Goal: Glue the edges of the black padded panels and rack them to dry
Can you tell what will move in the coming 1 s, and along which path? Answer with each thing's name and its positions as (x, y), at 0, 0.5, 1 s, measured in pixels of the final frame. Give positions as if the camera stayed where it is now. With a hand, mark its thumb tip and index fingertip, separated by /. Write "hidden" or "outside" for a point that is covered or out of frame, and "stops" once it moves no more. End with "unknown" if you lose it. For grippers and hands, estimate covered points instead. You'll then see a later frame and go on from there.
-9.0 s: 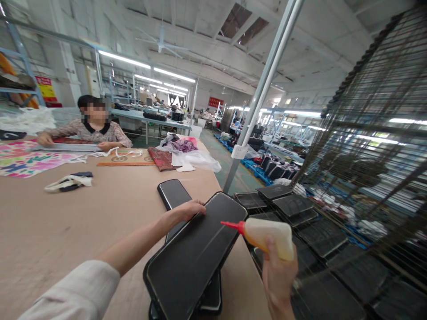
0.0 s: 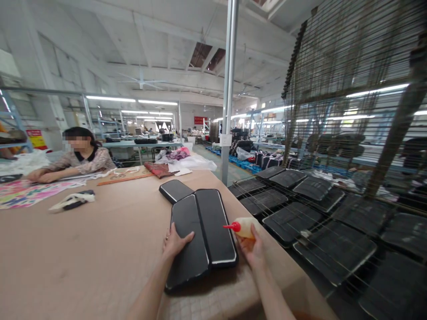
black padded panel: hidden (189, 243) (196, 237)

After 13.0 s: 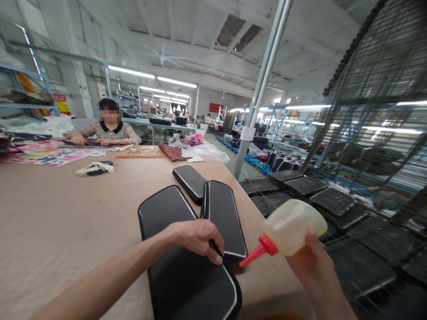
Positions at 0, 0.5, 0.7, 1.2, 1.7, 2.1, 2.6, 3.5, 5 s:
glue squeeze bottle with red nozzle: (294, 228) (296, 230) (296, 230) (288, 233) (272, 236) (269, 239) (266, 241) (278, 248) (294, 268)
black padded panel: (181, 260) (168, 269) (165, 269) (170, 284) (175, 285) (178, 285) (178, 289) (172, 285) (168, 293)
left hand: (221, 266)/(223, 264) (211, 291)/(216, 280) (208, 296)/(214, 285) (212, 286)/(216, 283) (215, 285)/(221, 282) (216, 289)/(222, 289) (217, 295)/(222, 296) (210, 280)/(213, 280) (209, 254)/(199, 257)

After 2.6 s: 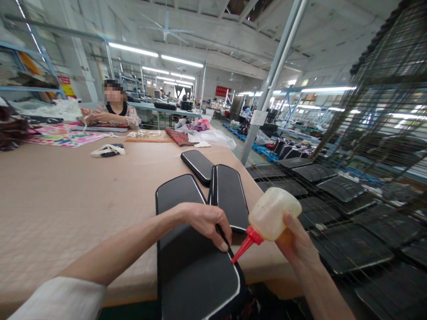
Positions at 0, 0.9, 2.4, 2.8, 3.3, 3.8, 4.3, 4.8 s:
glue squeeze bottle with red nozzle: (273, 215) (284, 221) (297, 239) (296, 243) (299, 249) (314, 254) (320, 255) (308, 247)
black padded panel: (193, 249) (187, 246) (183, 252) (184, 254) (183, 250) (178, 250) (177, 252) (180, 255)
left hand: (227, 254)/(232, 256) (222, 243)/(223, 244) (219, 224)/(209, 227) (218, 223)/(207, 225) (215, 218)/(204, 219) (212, 209)/(203, 213) (208, 205)/(203, 210) (204, 205)/(204, 212)
right hand: (285, 211)/(275, 204) (294, 220)/(287, 205) (307, 242)/(302, 227) (304, 248)/(301, 230) (309, 254)/(308, 239) (308, 263)/(309, 253) (300, 260)/(312, 260) (287, 250)/(305, 249)

